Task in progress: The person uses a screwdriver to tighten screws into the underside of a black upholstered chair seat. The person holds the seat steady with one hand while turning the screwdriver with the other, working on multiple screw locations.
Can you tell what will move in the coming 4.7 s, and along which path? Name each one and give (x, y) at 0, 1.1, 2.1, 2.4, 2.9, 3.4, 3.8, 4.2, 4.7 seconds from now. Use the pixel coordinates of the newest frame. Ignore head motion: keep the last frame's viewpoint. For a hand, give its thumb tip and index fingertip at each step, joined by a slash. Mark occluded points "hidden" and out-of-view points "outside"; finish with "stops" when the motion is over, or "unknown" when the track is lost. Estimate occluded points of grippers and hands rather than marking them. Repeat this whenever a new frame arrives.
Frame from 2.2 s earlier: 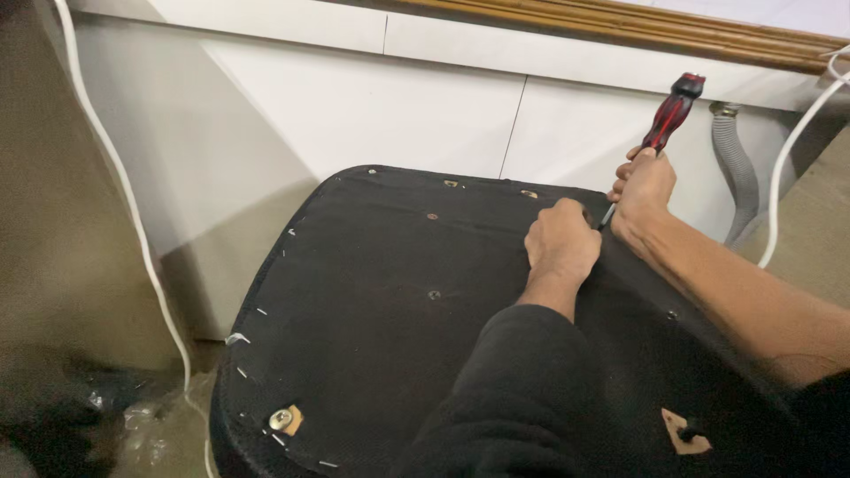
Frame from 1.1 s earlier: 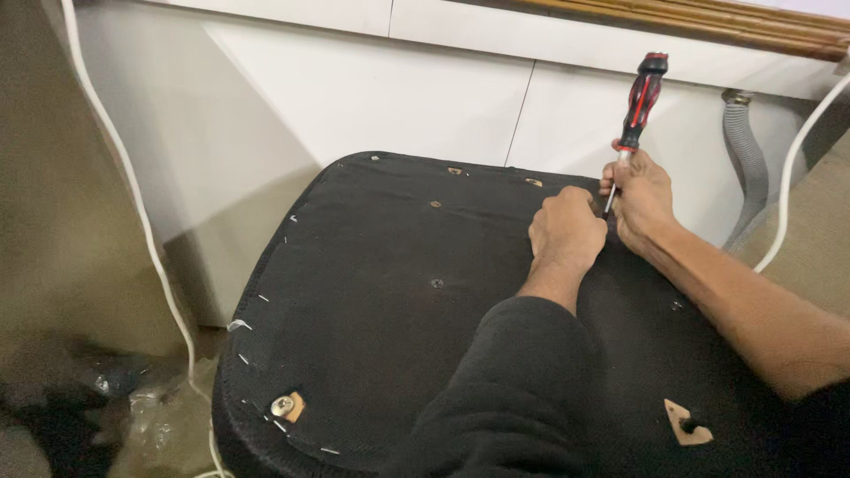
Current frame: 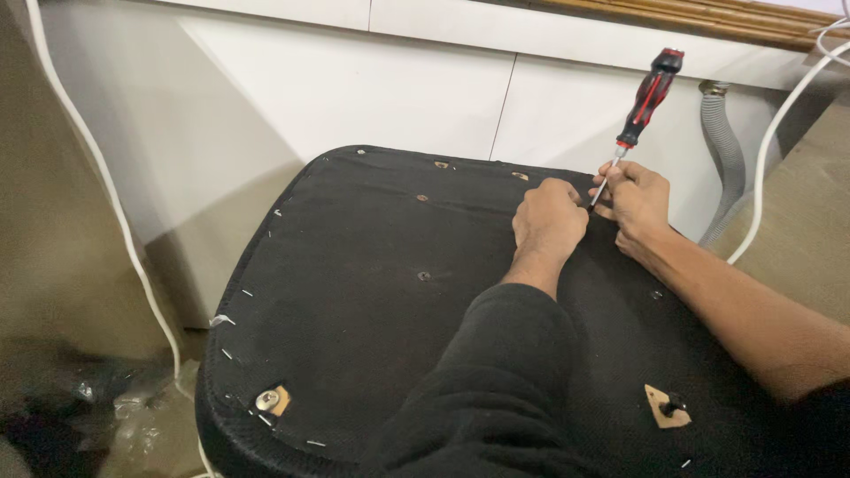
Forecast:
right hand: (610, 167)/(599, 172) (601, 168)/(599, 176) (605, 171)/(593, 176) (593, 165)/(585, 178) (597, 172)/(587, 170) (597, 163)/(591, 172) (609, 169)/(607, 164) (597, 171)/(609, 164) (593, 174)/(589, 172)

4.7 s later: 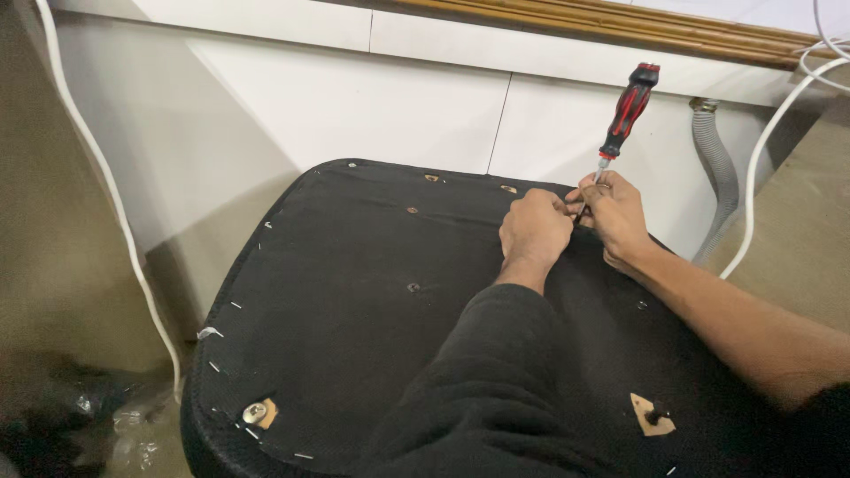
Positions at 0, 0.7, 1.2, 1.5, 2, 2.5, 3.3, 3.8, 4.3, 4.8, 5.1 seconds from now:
red and black screwdriver: (616, 134) (636, 144) (626, 139) (626, 136) (617, 132) (620, 131) (609, 132) (632, 138) (652, 141) (591, 170) (584, 191)
left hand: (566, 217)/(566, 215) (566, 217)/(566, 216) (569, 216)/(565, 213) (562, 218)/(565, 214) (562, 218)/(568, 215) (566, 218)/(566, 217) (562, 219)/(562, 216) (566, 215)/(564, 221) (562, 207)/(560, 211) (559, 233)/(559, 229) (561, 233)/(555, 238)
right hand: (587, 186)/(582, 184) (587, 193)/(596, 188) (593, 193)/(586, 190) (590, 189)/(593, 190) (583, 183)/(581, 194) (586, 189)/(581, 185) (576, 193)/(578, 192) (579, 191)/(578, 193) (596, 190)/(593, 180) (570, 209)/(564, 213) (572, 223)/(566, 216)

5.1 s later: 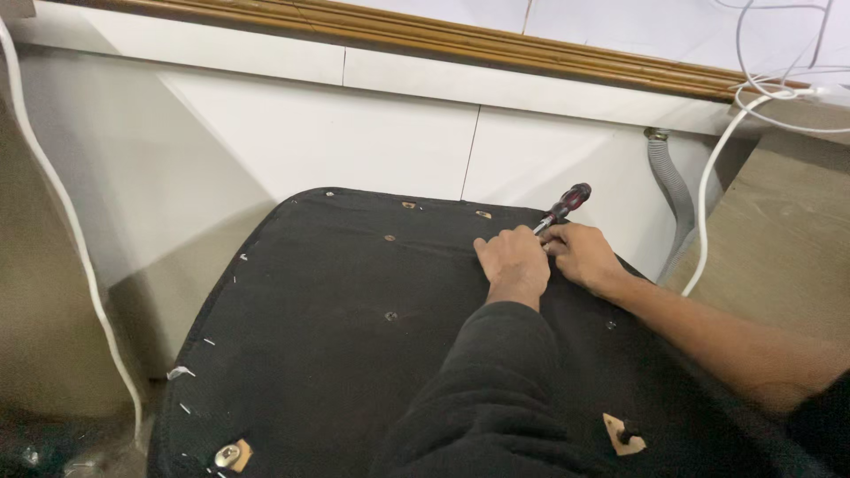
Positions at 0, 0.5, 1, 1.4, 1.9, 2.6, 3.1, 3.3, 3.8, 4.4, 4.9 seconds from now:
red and black screwdriver: (558, 212) (549, 208) (546, 210) (547, 210) (551, 211) (549, 202) (544, 209) stops
left hand: (537, 253)/(532, 258) (537, 241)/(527, 247) (534, 239)/(526, 249) (535, 236)/(525, 247) (535, 232)/(522, 249) (534, 225)/(521, 241) stops

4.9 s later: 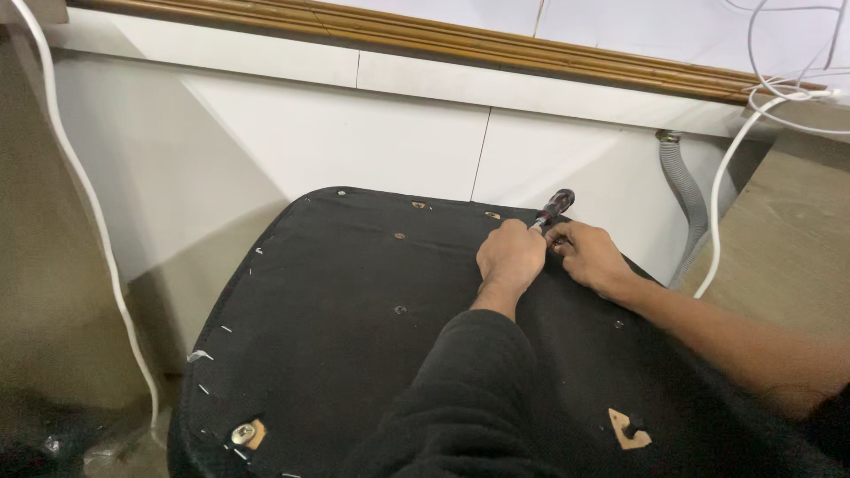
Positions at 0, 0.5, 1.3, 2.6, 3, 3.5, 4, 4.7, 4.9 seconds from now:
red and black screwdriver: (549, 214) (547, 210) (545, 210) (547, 217) (547, 216) (547, 216) (549, 209) (552, 189) (549, 193)
left hand: (537, 228)/(526, 243) (535, 225)/(526, 242) (533, 225)/(525, 242) (534, 229)/(523, 242) (535, 225)/(525, 241) (536, 226)/(524, 239) (536, 222)/(529, 235) (530, 210)/(529, 223) (527, 210)/(522, 222)

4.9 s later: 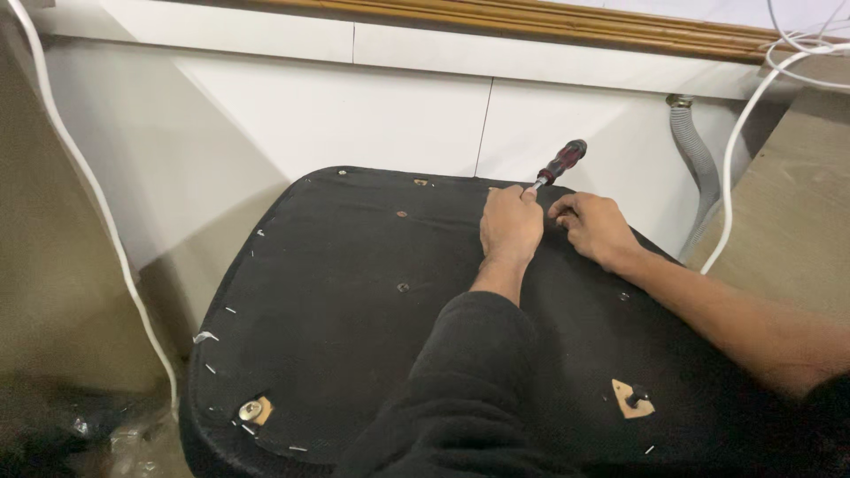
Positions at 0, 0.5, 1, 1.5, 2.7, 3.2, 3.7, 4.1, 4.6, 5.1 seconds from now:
red and black screwdriver: (554, 170) (556, 175) (554, 176) (557, 179) (556, 178) (558, 178) (556, 179) (555, 179) (554, 179) (555, 190)
right hand: (560, 219)/(554, 214) (558, 222)/(565, 217) (572, 219)/(555, 214) (553, 223)/(568, 223) (555, 220)/(569, 221) (555, 223)/(566, 211) (559, 222)/(562, 217) (568, 220)/(565, 202) (556, 225)/(568, 223) (551, 227)/(567, 228)

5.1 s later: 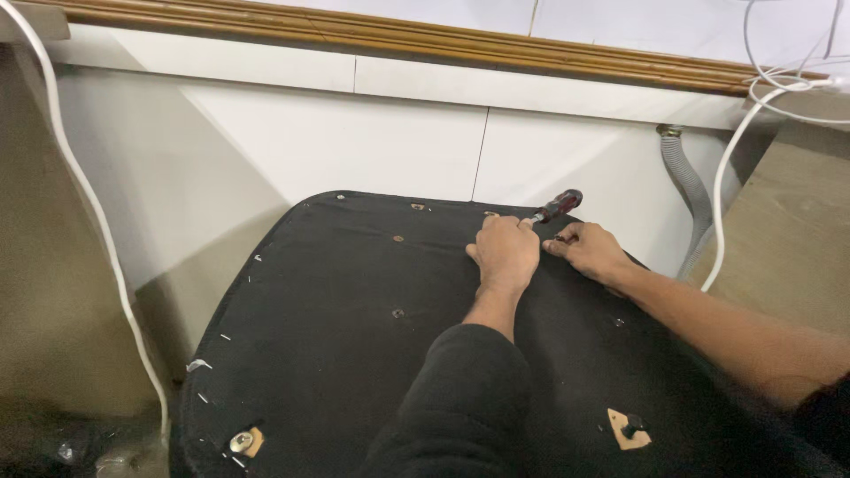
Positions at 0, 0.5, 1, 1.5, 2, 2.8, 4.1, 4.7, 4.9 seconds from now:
red and black screwdriver: (550, 211) (550, 217) (549, 211) (552, 213) (544, 199) (533, 206) (539, 212) stops
right hand: (547, 247)/(562, 248) (554, 247)/(550, 239) (551, 246)/(562, 244) (557, 244)/(554, 229) (549, 244)/(563, 242) (557, 243)/(554, 229) (549, 245)/(567, 243) (559, 244)/(559, 241) (554, 242)/(553, 243)

